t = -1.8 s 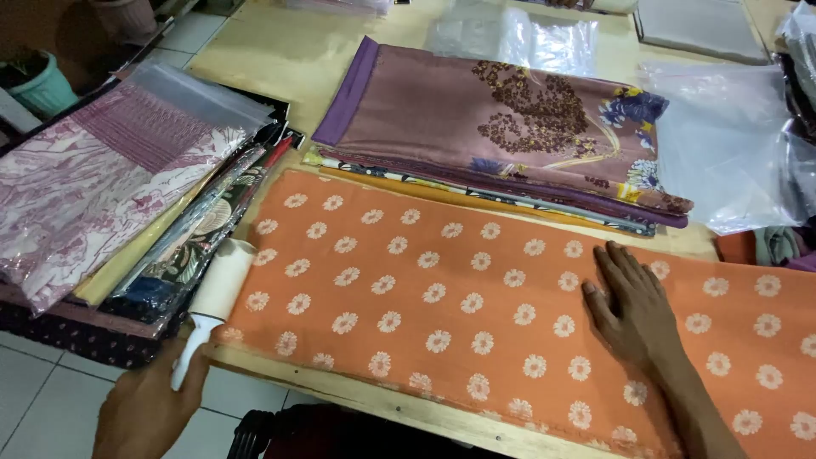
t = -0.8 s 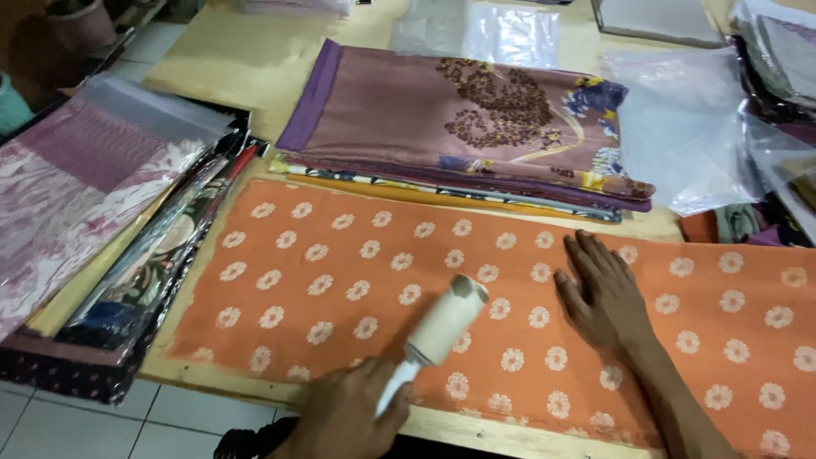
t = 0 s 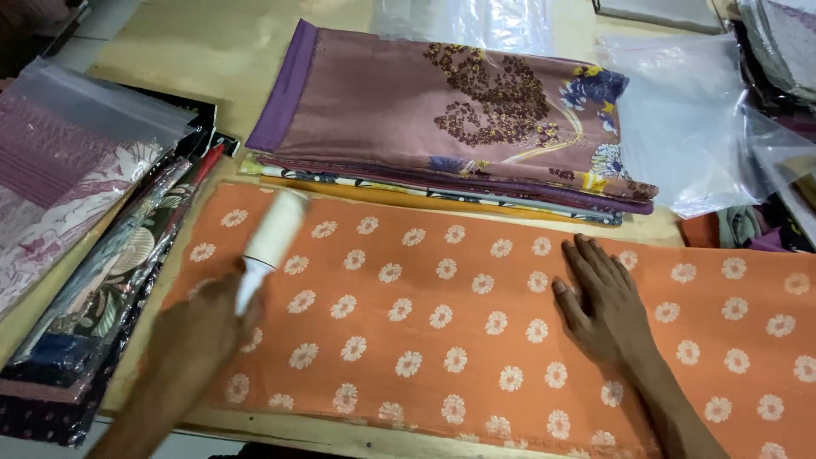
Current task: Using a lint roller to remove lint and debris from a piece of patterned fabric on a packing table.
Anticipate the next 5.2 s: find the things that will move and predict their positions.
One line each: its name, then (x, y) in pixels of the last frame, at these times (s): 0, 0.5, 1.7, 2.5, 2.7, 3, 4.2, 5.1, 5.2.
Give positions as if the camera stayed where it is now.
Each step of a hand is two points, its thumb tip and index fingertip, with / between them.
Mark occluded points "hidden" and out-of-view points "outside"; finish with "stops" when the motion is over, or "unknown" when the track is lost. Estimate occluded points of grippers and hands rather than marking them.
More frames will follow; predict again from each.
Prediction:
white lint roller: (269, 242) (211, 219) (419, 273) (259, 205) (248, 201) (228, 194) (384, 366) (158, 308) (158, 310)
left hand: (264, 288)/(243, 287) (222, 264)/(185, 285) (405, 328)/(383, 321) (255, 255)/(227, 245) (250, 248)/(215, 229) (230, 239)/(196, 233) (363, 433)/(341, 426) (164, 370)/(139, 350) (156, 379)/(136, 354)

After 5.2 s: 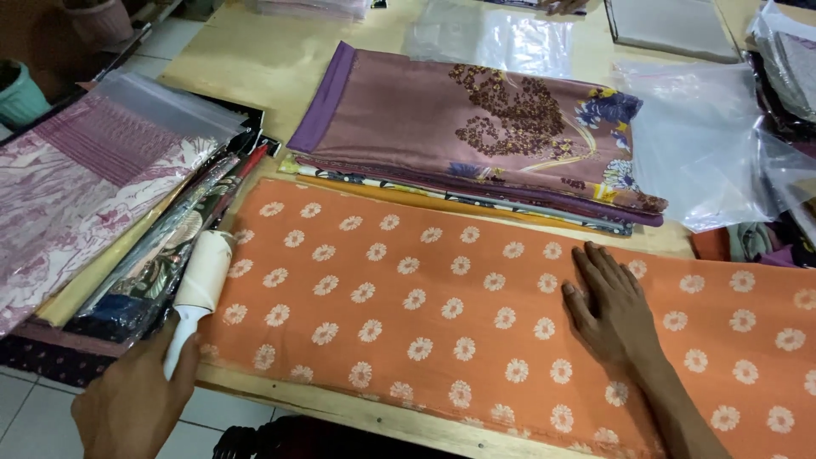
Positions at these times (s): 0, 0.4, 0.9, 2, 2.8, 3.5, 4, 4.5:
white lint roller: (201, 284) (190, 294) (498, 290) (257, 202) (362, 181) (449, 225) (419, 251) (451, 256)
left hand: (196, 343)/(179, 322) (201, 361)/(168, 337) (480, 341)/(458, 338) (260, 242)/(237, 245) (352, 229)/(347, 239) (434, 252)/(422, 283) (387, 242)/(392, 221) (395, 242)/(392, 203)
right hand: (567, 288)/(576, 249) (568, 287)/(577, 248) (569, 285)/(578, 248) (570, 286)/(579, 250) (573, 284)/(578, 256) (433, 253)/(439, 295) (412, 300)/(423, 297) (443, 293)/(459, 310)

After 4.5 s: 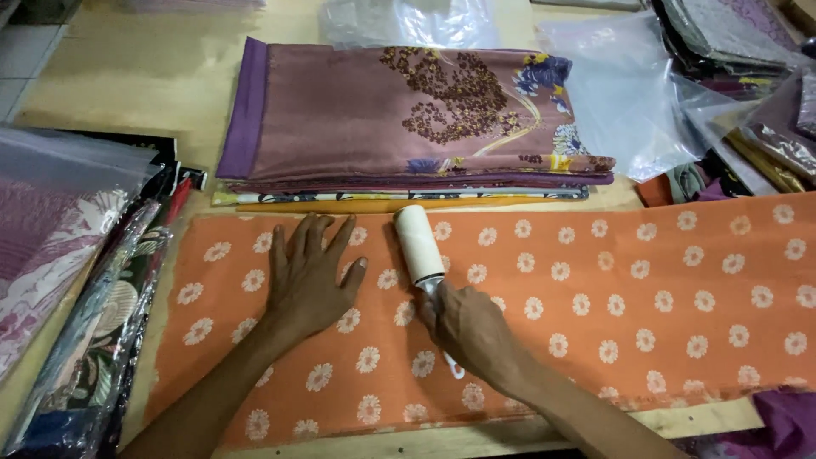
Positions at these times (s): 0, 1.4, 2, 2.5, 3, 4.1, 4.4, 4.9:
white lint roller: (423, 260) (679, 243) (796, 232) (400, 293) (469, 270) (735, 247) (554, 304) (449, 345)
left hand: (364, 262)/(349, 219) (361, 263)/(348, 221) (356, 262)/(346, 221) (365, 266)/(364, 217) (381, 289)/(378, 235) (380, 291)/(377, 238) (388, 287)/(388, 242) (409, 328)/(405, 259)
right hand: (424, 301)/(443, 313) (680, 274)/(700, 292) (777, 266)/(786, 305) (408, 330)/(431, 345) (478, 311)/(491, 321) (719, 285)/(742, 313) (564, 378)/(571, 355) (449, 392)/(470, 398)

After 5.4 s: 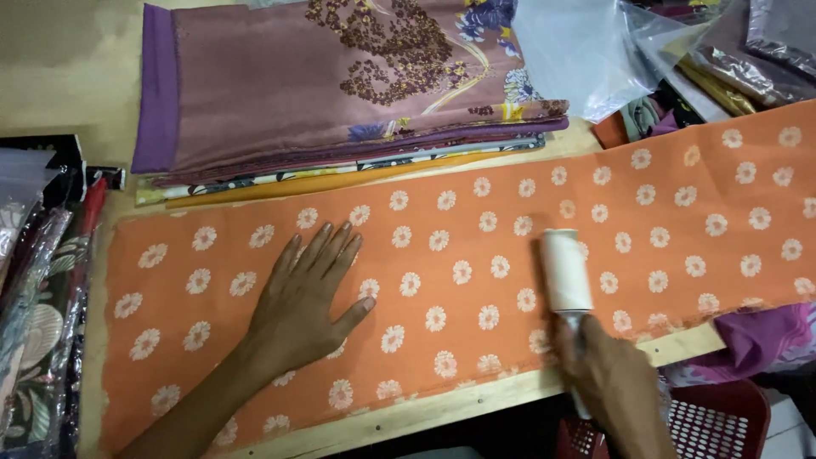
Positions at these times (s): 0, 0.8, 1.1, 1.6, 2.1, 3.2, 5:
white lint roller: (569, 287) (772, 295) (477, 260) (400, 234) (404, 271) (403, 249) (494, 346)
left hand: (369, 300)/(357, 236) (345, 268)/(332, 215) (338, 203)/(349, 201) (338, 174)/(373, 194) (347, 185)/(378, 198) (352, 180)/(404, 195) (401, 252)/(410, 231)
right hand: (565, 331)/(582, 348) (738, 329)/(739, 340) (512, 301)/(514, 286) (438, 254)/(447, 249) (449, 283)/(443, 273) (442, 261)/(439, 246) (519, 401)/(522, 412)

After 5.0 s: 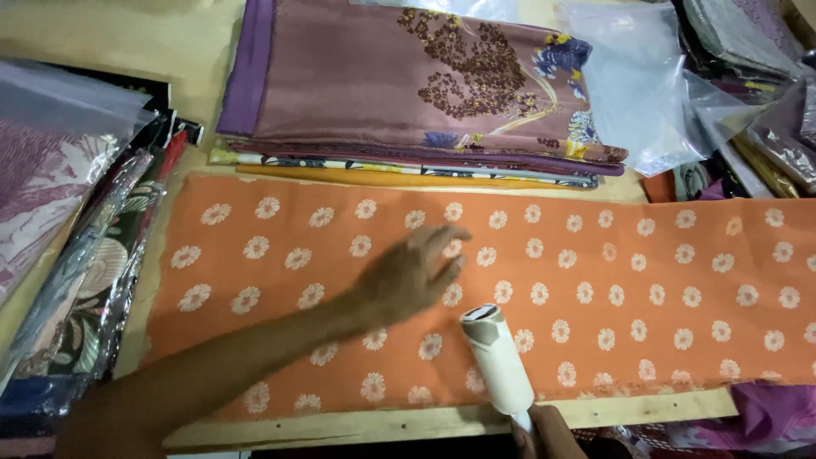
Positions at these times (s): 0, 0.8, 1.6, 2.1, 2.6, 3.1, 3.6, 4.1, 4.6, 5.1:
white lint roller: (504, 372) (539, 368) (686, 354) (582, 296) (518, 263) (617, 239) (691, 228) (808, 237) (545, 264) (518, 266)
left hand: (459, 262)/(467, 243) (481, 378)/(488, 279) (469, 400)/(504, 292) (437, 243)/(435, 192) (434, 245)/(431, 191) (433, 247)/(430, 191) (434, 249)/(432, 193) (434, 251)/(433, 202) (288, 218)/(267, 177) (445, 321)/(430, 298)
right hand: (521, 432)/(523, 443) (542, 422)/(558, 430) (690, 436)/(679, 393) (578, 355)/(602, 357) (525, 308)/(545, 323) (621, 279)/(641, 292) (692, 268)/(714, 293) (794, 264)/(788, 302) (559, 305)/(575, 332) (514, 309)/(533, 338)

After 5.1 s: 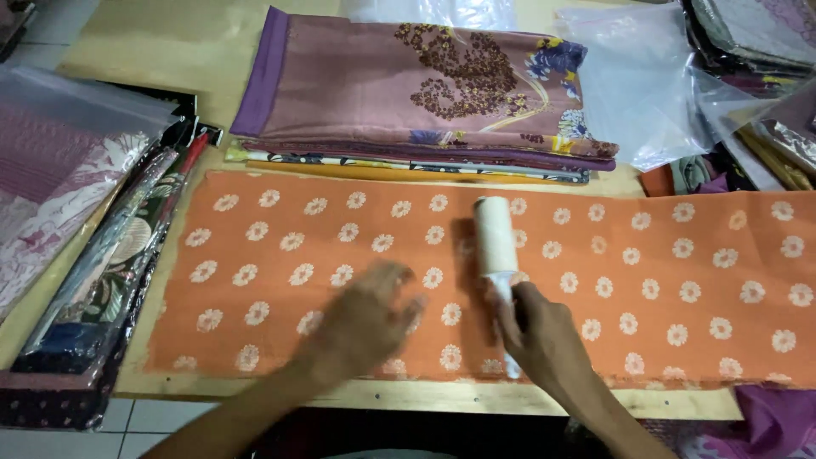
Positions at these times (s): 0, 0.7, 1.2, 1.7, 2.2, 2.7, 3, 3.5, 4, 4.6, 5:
white lint roller: (497, 254) (411, 259) (335, 240) (231, 209) (201, 190) (441, 270) (399, 251) (292, 211) (211, 195) (175, 156) (365, 277)
left hand: (420, 300)/(410, 281) (419, 322)/(394, 297) (330, 306)/(315, 287) (233, 292)/(223, 266) (205, 256)/(193, 240) (417, 326)/(412, 307) (375, 317)/(381, 299) (287, 276)/(276, 255) (216, 275)/(209, 254) (179, 213)/(163, 209) (344, 340)/(337, 322)
right hand: (491, 294)/(511, 324) (528, 223)/(526, 193) (530, 221)/(526, 193) stops

